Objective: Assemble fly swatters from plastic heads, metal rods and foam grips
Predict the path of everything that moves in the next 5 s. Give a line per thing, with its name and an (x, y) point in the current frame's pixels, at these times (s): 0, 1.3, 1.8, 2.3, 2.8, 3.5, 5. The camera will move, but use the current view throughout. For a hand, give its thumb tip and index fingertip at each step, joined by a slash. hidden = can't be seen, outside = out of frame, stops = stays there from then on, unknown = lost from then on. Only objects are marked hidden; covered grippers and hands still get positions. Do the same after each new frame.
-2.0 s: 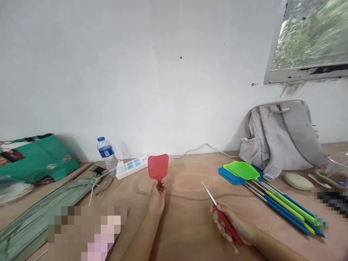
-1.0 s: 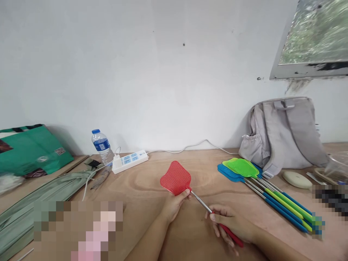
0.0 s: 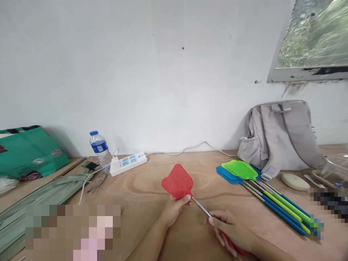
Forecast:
red plastic fly swatter head: (178, 182) (182, 198) (185, 224) (188, 223) (186, 204) (167, 187) (106, 183)
telescopic metal rod with red grip: (216, 222) (223, 221) (226, 214) (227, 218) (233, 214) (227, 200) (207, 201)
left hand: (192, 197)/(192, 197) (178, 197)/(176, 172) (189, 214)/(184, 212) (193, 208)/(186, 206) (212, 211)/(214, 205) (183, 196)/(191, 192) (157, 193)/(167, 193)
right hand: (209, 218)/(206, 225) (216, 222)/(218, 229) (219, 221)/(212, 218) (214, 221)/(213, 222) (218, 211)/(210, 207) (223, 201)/(218, 202) (250, 210)/(255, 217)

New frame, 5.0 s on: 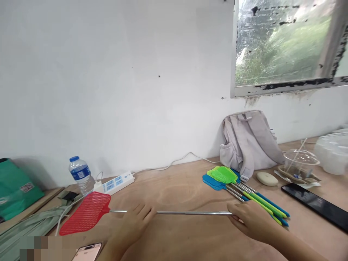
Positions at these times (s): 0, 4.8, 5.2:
red plastic fly swatter head: (87, 212) (217, 179) (216, 179)
telescopic metal rod with red grip: (193, 213) (246, 196) (244, 197)
right hand: (231, 214)/(236, 220) (250, 201)/(246, 198) (249, 202)/(244, 198)

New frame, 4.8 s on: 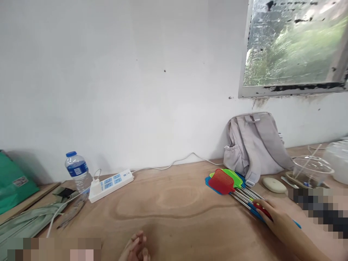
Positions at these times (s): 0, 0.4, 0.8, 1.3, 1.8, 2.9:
red plastic fly swatter head: (221, 182) (220, 182) (215, 190) stops
right hand: (257, 208)/(252, 205) (256, 209)/(250, 204) (230, 232)/(225, 233) (190, 220)/(187, 213) outside (212, 242)/(211, 243)

